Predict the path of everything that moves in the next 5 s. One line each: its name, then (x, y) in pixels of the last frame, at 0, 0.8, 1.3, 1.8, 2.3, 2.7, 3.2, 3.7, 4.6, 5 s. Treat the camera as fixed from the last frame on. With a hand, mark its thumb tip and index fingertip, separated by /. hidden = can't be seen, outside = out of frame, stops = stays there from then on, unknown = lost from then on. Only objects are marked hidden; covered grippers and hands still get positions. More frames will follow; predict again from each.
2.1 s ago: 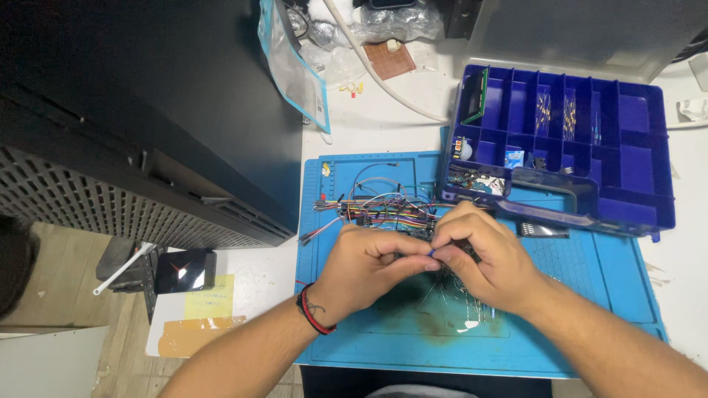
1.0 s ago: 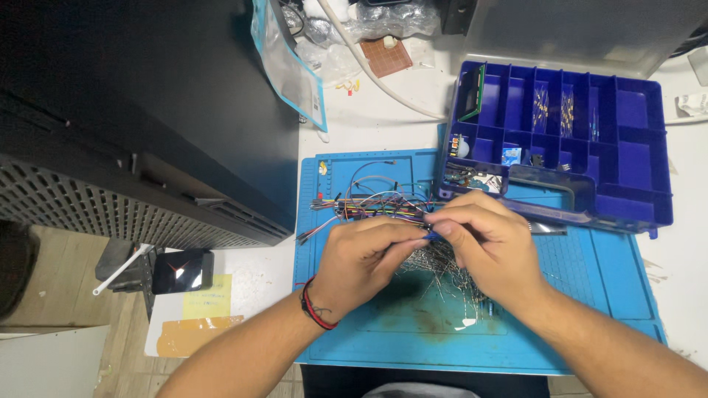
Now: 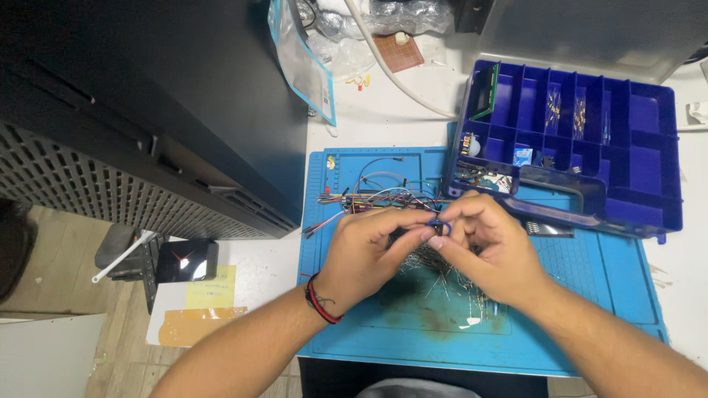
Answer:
blue jumper wire: (437, 224) (436, 225) (506, 149) (502, 149) (499, 150) stops
black jumper wire: hidden hidden hidden hidden hidden hidden (409, 205) (411, 195) (376, 201) (387, 204)
left hand: (426, 229)/(436, 214) (422, 227)/(434, 217) (415, 221)/(418, 200) (411, 219)/(415, 204) (394, 207)/(402, 186) (405, 213)/(402, 197) (404, 210)/(396, 219) (392, 202)/(400, 209) (375, 214)/(385, 194) (369, 181)/(371, 157)
right hand: (439, 241)/(444, 216) (448, 226)/(447, 221) (524, 144)/(518, 141) (489, 155)/(492, 136) (488, 168)/(485, 145) (427, 246)/(431, 244) (431, 233)/(421, 217) (449, 210)/(433, 198) (454, 203)/(439, 210) (434, 264)/(434, 272)

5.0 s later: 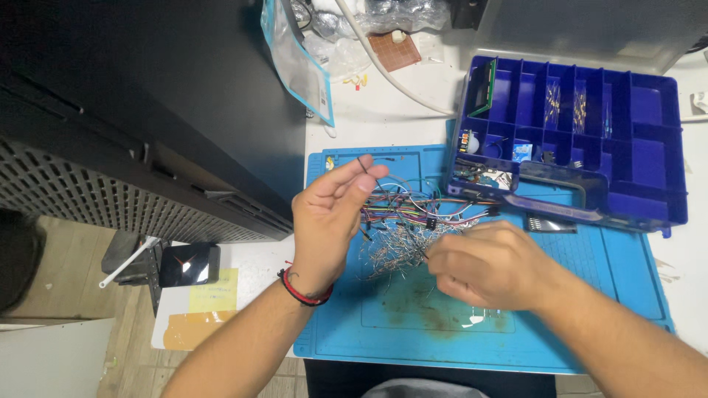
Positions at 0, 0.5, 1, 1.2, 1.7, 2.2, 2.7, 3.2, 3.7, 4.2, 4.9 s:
black jumper wire: (385, 203) (456, 232) (422, 223) (411, 207) (436, 220) (434, 236) (435, 246) (434, 256) (434, 239) (436, 227) (433, 229)
left hand: (367, 181)/(368, 156) (422, 235)/(442, 229) (423, 243)/(434, 224) (419, 227)/(430, 203) (428, 243)/(443, 217) (430, 240)/(446, 237) (435, 251)/(442, 245) (434, 266)/(434, 250) (431, 237)/(441, 234) (428, 233)/(435, 232) (425, 230)/(432, 226)
right hand: (434, 262)/(433, 270) (505, 230)/(507, 252) (453, 201)/(444, 201) (439, 221)/(435, 224) (441, 228)/(445, 227) (435, 236)/(436, 231) (438, 244)/(435, 238) (442, 255)/(436, 251) (444, 240)/(438, 243) (447, 222)/(443, 218) (438, 228)/(436, 227)

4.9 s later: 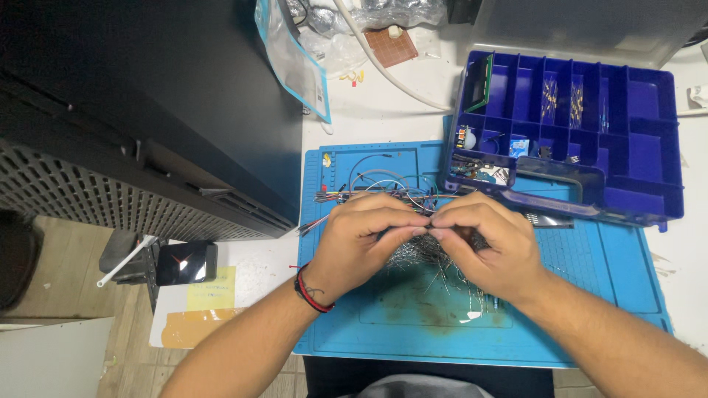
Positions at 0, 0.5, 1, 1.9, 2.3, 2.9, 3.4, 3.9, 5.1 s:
black jumper wire: (429, 224) (429, 225) (431, 223) (505, 143) (492, 141) hidden hidden (493, 138) (493, 138)
bundle of multicolored jumper wires: (384, 195) (384, 195) (384, 195) (384, 195) (384, 195) (384, 195) (400, 203) stops
pile of resistors and metal leads: (429, 254) (429, 254) (429, 254) (429, 254) (429, 254) (429, 254) (429, 254) (408, 249) (401, 256)
left hand: (421, 226)/(428, 222) (422, 231)/(427, 213) (424, 225)/(435, 212) (411, 214)/(417, 193) (409, 214)/(415, 195) (412, 214)/(420, 198) (401, 221)/(417, 220) (400, 209)/(403, 204) (399, 198)/(405, 194)
right hand: (434, 224)/(432, 223) (431, 253)/(440, 232) (438, 221)/(441, 220) (532, 121)/(532, 121) (504, 134)/(496, 124) (475, 163)/(494, 140) (477, 160)/(490, 141) (421, 278)/(419, 233) (417, 261)/(423, 217)

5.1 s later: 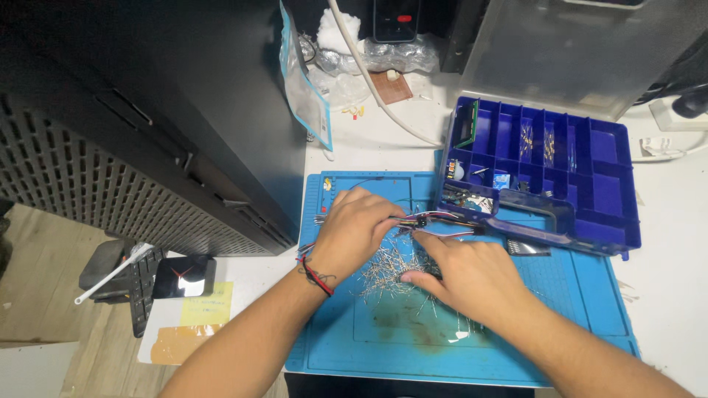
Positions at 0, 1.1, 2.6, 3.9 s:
pile of resistors and metal leads: (400, 269) (416, 271) (412, 275) (418, 273)
right hand: (411, 279)/(417, 238) (444, 251)/(447, 251) (439, 263)/(440, 256) (437, 231)/(438, 228)

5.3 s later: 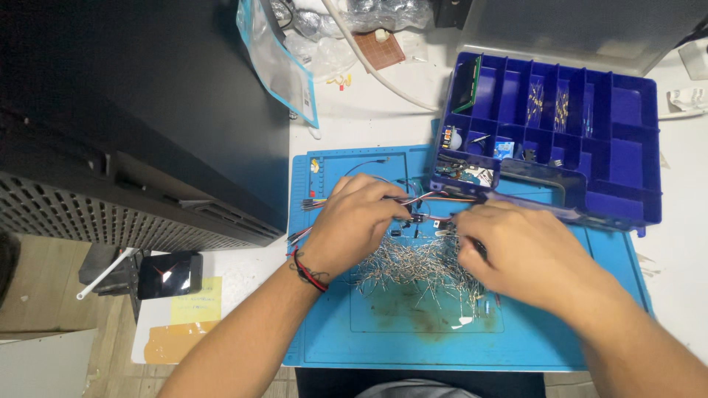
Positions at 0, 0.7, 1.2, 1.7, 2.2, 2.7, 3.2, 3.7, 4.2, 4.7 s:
left hand: (391, 214)/(407, 219) (377, 215)/(415, 213) (386, 223)/(412, 228) (397, 234)/(396, 227) (424, 178)/(433, 172) (456, 128)/(473, 106) (431, 218)/(436, 213) (433, 224)/(435, 217) (429, 226)/(431, 224) (424, 219)/(431, 220)
right hand: (467, 243)/(478, 250) (451, 261)/(459, 270) (433, 258)/(444, 268) (437, 254)/(445, 258) (425, 258)/(437, 264) (435, 244)/(448, 253) (443, 220)/(452, 228) (434, 231)/(448, 241) (437, 228)/(441, 224) (441, 213)/(448, 219)

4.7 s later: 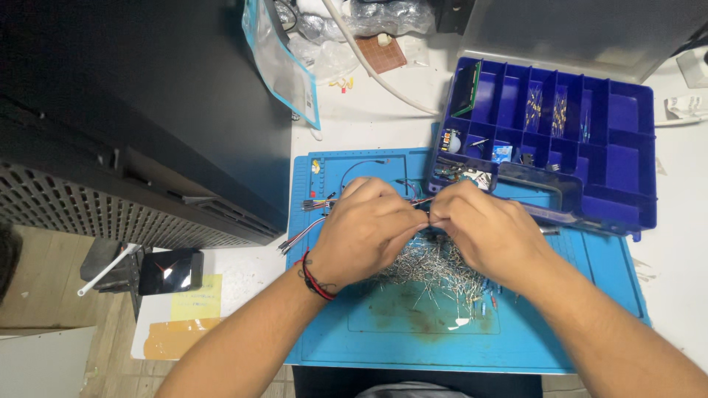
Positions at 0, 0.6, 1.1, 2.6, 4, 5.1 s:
pile of resistors and metal leads: (426, 269) (426, 269) (426, 269) (426, 269) (426, 269) (463, 264)
left hand: (422, 220)/(428, 221) (415, 208)/(421, 206) (422, 220)/(424, 219) (423, 222)/(426, 213) (396, 195)/(404, 188) (444, 281)/(452, 270)
right hand: (439, 214)/(445, 220) (446, 211)/(449, 196) (439, 217)/(436, 218) (434, 231)/(441, 180) (558, 114)/(682, 37) (503, 174)/(515, 165)

